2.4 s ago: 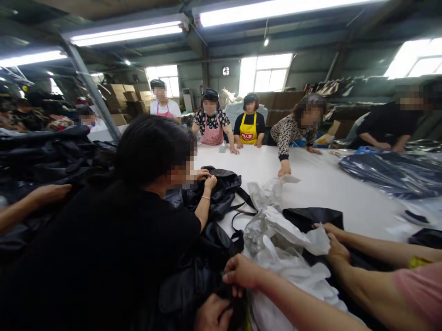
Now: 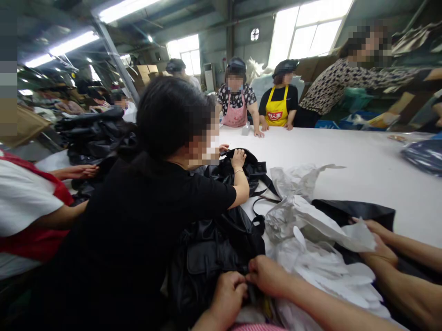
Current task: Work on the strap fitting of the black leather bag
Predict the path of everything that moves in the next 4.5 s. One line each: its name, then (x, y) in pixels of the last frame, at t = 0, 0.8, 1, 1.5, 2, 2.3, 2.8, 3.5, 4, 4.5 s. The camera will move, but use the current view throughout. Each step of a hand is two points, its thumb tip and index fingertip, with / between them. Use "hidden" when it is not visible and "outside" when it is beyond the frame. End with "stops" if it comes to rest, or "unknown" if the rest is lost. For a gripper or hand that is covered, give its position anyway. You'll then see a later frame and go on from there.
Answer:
left hand: (242, 288)/(249, 291) (242, 277)/(244, 279) (246, 276)/(247, 277) (247, 276)/(245, 283) (246, 278)/(250, 280) (246, 277)/(248, 282) (245, 273)/(246, 279) (244, 272)/(246, 279) (242, 282)/(245, 289) (242, 289)/(248, 295)
right hand: (250, 278)/(254, 282) (248, 265)/(251, 274) (251, 243)/(256, 256) (251, 255)/(249, 253) (265, 306)/(239, 271) (249, 264)/(246, 266) (251, 257)/(255, 267) (255, 275)/(249, 276) (260, 300)/(250, 290) (259, 307)/(255, 304)

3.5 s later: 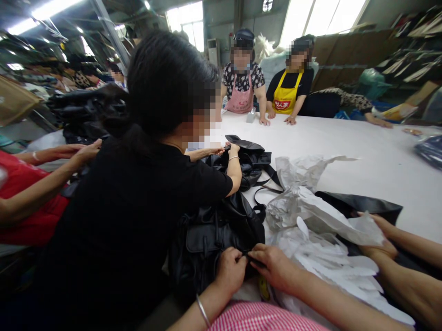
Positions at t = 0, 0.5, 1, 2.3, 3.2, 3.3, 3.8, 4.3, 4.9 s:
black leather backpack: (216, 239) (217, 239) (218, 242) (219, 247) (218, 249) (218, 248) (218, 249) (218, 249) (216, 243)
left hand: (243, 258)/(244, 265) (241, 268)/(243, 274) (240, 274)/(245, 280) (206, 286)/(201, 270) (198, 282)/(198, 275) (198, 282)/(198, 275) (200, 283)/(200, 275) (197, 273)/(199, 270) (248, 282)/(244, 265)
right hand: (254, 263)/(247, 263) (257, 285)/(248, 275) (256, 291)/(252, 288) (247, 269)/(242, 262) (254, 279)/(253, 274) (255, 283)/(254, 276) (259, 289)/(257, 286) (257, 277)/(256, 285) (249, 262)/(256, 270)

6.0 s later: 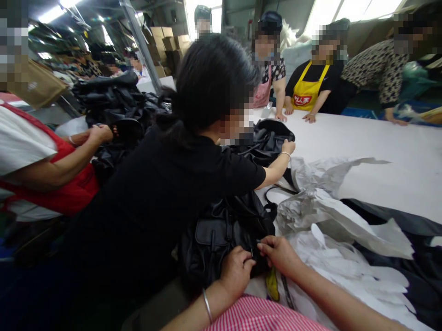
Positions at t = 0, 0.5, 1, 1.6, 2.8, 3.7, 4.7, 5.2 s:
left hand: (252, 262)/(256, 264) (250, 262)/(254, 266) (255, 253)/(254, 263) (252, 253)/(254, 263) (253, 254)/(251, 260) (248, 245)/(246, 256) (251, 264)/(255, 259) (250, 270)/(254, 263)
right hand: (259, 245)/(263, 254) (262, 261)/(261, 265) (263, 270)/(267, 272) (265, 276)/(265, 277) (266, 296)/(274, 300) (251, 271)/(256, 281) (257, 275)/(264, 281) (260, 282)/(264, 285)

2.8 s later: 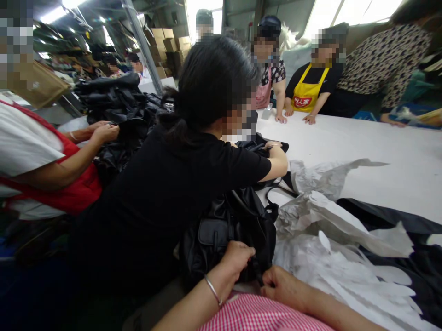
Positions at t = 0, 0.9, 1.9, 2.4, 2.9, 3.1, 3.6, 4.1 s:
left hand: (254, 251)/(252, 257) (249, 243)/(247, 253) (252, 261)/(256, 256) (251, 266)/(256, 260) (252, 266)/(256, 260) (253, 267)/(256, 260) (256, 264)/(252, 259) (250, 272)/(251, 265)
right hand: (267, 292)/(275, 296) (253, 268)/(257, 277) (258, 272)/(265, 277) (261, 279)/(265, 282) (256, 264)/(257, 277) (255, 265)/(257, 279) (256, 267)/(258, 277) (258, 276)/(259, 279)

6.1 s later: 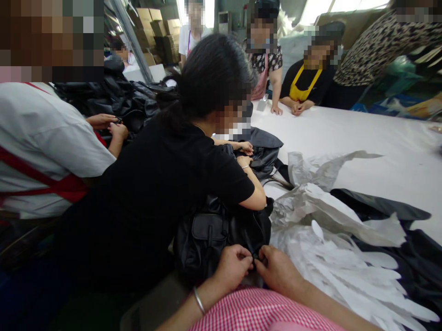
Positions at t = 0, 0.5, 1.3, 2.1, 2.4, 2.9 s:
right hand: (260, 262)/(261, 264) (261, 259)/(260, 259) (263, 253)/(264, 256) (264, 245)/(266, 249) (265, 240)/(263, 246) (263, 249)/(254, 242)

